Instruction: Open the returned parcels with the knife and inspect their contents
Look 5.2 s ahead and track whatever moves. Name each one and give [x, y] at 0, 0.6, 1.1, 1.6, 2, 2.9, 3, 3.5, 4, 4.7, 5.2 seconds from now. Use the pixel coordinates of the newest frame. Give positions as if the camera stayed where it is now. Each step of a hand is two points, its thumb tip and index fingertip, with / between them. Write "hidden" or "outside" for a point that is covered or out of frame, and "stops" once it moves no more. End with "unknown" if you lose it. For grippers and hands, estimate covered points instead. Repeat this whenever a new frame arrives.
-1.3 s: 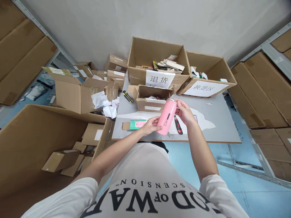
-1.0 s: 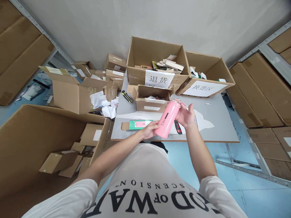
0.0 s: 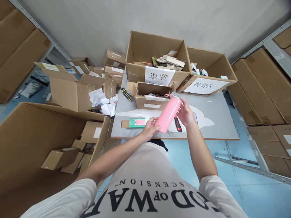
pink thermos bottle: [169, 114] [167, 115] [164, 114] [167, 117] [170, 117] [176, 111] [173, 112] [165, 115] [160, 114] [154, 116] [154, 115]
green and white product box: [139, 122] [139, 122] [139, 122] [139, 122] [142, 122] [156, 114] [157, 114] [155, 116] [156, 115] [154, 118] [154, 118]
left hand: [162, 127]/[160, 121] [156, 121]/[166, 124] [159, 127]/[158, 120] [155, 126]/[156, 123] [132, 126]/[128, 125] [148, 123]/[154, 124] [150, 123]/[155, 124] [150, 123]/[155, 123] [151, 123]/[154, 125] [155, 121]/[153, 113] [156, 121]/[155, 112]
right hand: [186, 101]/[179, 100] [179, 106]/[177, 98] [175, 107]/[176, 99] [176, 110]/[178, 104] [180, 112]/[184, 106] [187, 114]/[196, 105] [183, 115]/[193, 107] [170, 118]/[179, 112] [159, 118]/[164, 110] [153, 121]/[156, 115] [158, 121]/[157, 113]

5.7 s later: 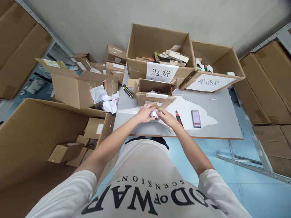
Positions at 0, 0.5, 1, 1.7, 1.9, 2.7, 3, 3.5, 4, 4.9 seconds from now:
green and white product box: [154, 117] [155, 117] [154, 117] [154, 115] [154, 115] [158, 115] [162, 115] [185, 109] [270, 47] [217, 70]
left hand: [155, 119]/[156, 110] [156, 121]/[157, 108] [153, 123]/[155, 118] [149, 118]/[148, 113] [151, 118]/[150, 111] [156, 121]/[157, 115] [160, 122]/[159, 113] [153, 121]/[153, 116] [155, 116]/[154, 110] [146, 112]/[144, 107]
right hand: [158, 117]/[155, 114] [159, 117]/[158, 119] [160, 116]/[160, 111] [157, 117]/[155, 115] [158, 119]/[156, 117] [159, 121]/[159, 117] [164, 121]/[165, 118] [192, 114]/[198, 110] [269, 53]/[285, 50] [213, 70]/[217, 70]

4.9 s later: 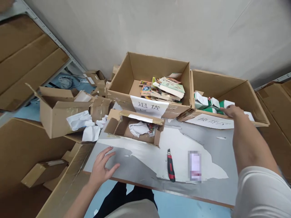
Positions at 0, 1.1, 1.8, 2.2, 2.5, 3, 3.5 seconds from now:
opened cardboard parcel with packing paper: [135, 128] hidden [44, 71] [65, 93] [33, 90] stops

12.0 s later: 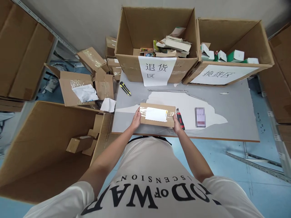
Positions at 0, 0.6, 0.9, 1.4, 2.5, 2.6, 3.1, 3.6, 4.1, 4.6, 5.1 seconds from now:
left hand: [139, 112]/[140, 107] [141, 124]/[141, 118] [142, 123]/[143, 120] [139, 118]/[139, 114] [138, 116]/[139, 113] [138, 120]/[138, 115] [141, 124]/[142, 120] [137, 114]/[137, 112] [139, 117]/[139, 113] [136, 117]/[137, 114] [140, 123]/[140, 119]
right hand: [175, 114]/[169, 112] [169, 128]/[170, 120] [167, 126]/[169, 121] [170, 122]/[169, 117] [174, 117]/[171, 117] [172, 121]/[172, 118] [167, 126]/[169, 120] [172, 117]/[172, 116] [172, 115]/[172, 117] [175, 118]/[172, 116] [169, 124]/[169, 119]

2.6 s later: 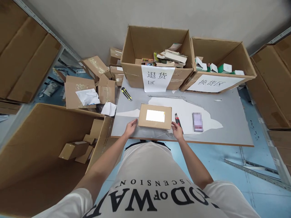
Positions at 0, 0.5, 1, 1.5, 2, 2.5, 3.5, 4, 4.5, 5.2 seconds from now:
left hand: [139, 123]/[138, 119] [142, 127]/[142, 123] [138, 117]/[138, 116] [140, 120]/[139, 117] [137, 120]/[138, 117] [140, 126]/[141, 122] [140, 120]/[140, 118] [140, 125]/[140, 122] [143, 118]/[139, 113] [151, 127]/[151, 119]
right hand: [171, 125]/[171, 121] [166, 129]/[168, 124] [171, 120]/[171, 119] [171, 118]/[171, 120] [174, 121]/[171, 120] [168, 128]/[168, 123] [172, 121]/[171, 120] [169, 127]/[168, 125] [171, 116]/[171, 120] [175, 128]/[180, 124]

